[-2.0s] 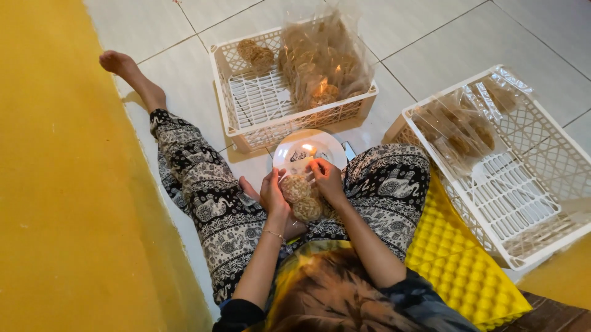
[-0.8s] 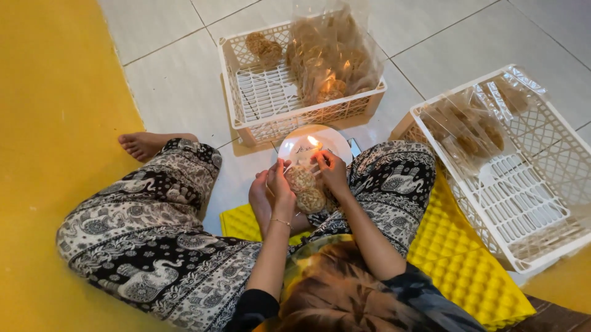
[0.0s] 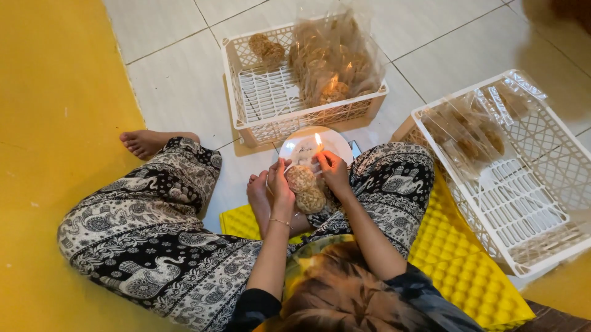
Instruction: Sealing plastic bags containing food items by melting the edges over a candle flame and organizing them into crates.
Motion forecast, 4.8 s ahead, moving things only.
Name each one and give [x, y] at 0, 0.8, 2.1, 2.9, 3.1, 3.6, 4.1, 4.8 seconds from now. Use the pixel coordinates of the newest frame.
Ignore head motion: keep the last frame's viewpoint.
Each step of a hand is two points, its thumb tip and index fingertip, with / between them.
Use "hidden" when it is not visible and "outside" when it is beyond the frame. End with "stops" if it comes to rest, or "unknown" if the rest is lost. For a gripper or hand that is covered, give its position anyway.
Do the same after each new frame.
left hand: [278, 158]/[281, 160] [279, 156]/[283, 158] [280, 154]/[283, 156] [284, 153]/[288, 156] [282, 153]/[286, 155] [285, 152]/[288, 155] [288, 154]/[291, 156] [293, 157]/[296, 159]
right hand: [319, 152]/[314, 158] [320, 152]/[313, 158] [323, 152]/[317, 157] [324, 150]/[317, 157] [325, 151]/[319, 157] [328, 151]/[320, 158] [328, 157]/[323, 158] [330, 156]/[330, 155]

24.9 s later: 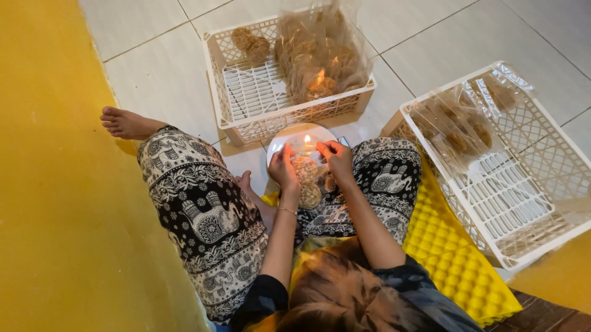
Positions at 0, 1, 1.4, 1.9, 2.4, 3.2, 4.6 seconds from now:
left hand: [287, 144]/[290, 149] [289, 147]/[292, 151] [291, 145]/[292, 148] [294, 150]/[297, 155] [301, 152]/[304, 156] [301, 152]/[303, 157] [291, 146]/[293, 150]
right hand: [317, 142]/[317, 150] [321, 143]/[319, 150] [323, 144]/[321, 150] [322, 151]/[324, 161] [319, 156]/[320, 160] [312, 155]/[313, 153] [318, 148]/[313, 154]

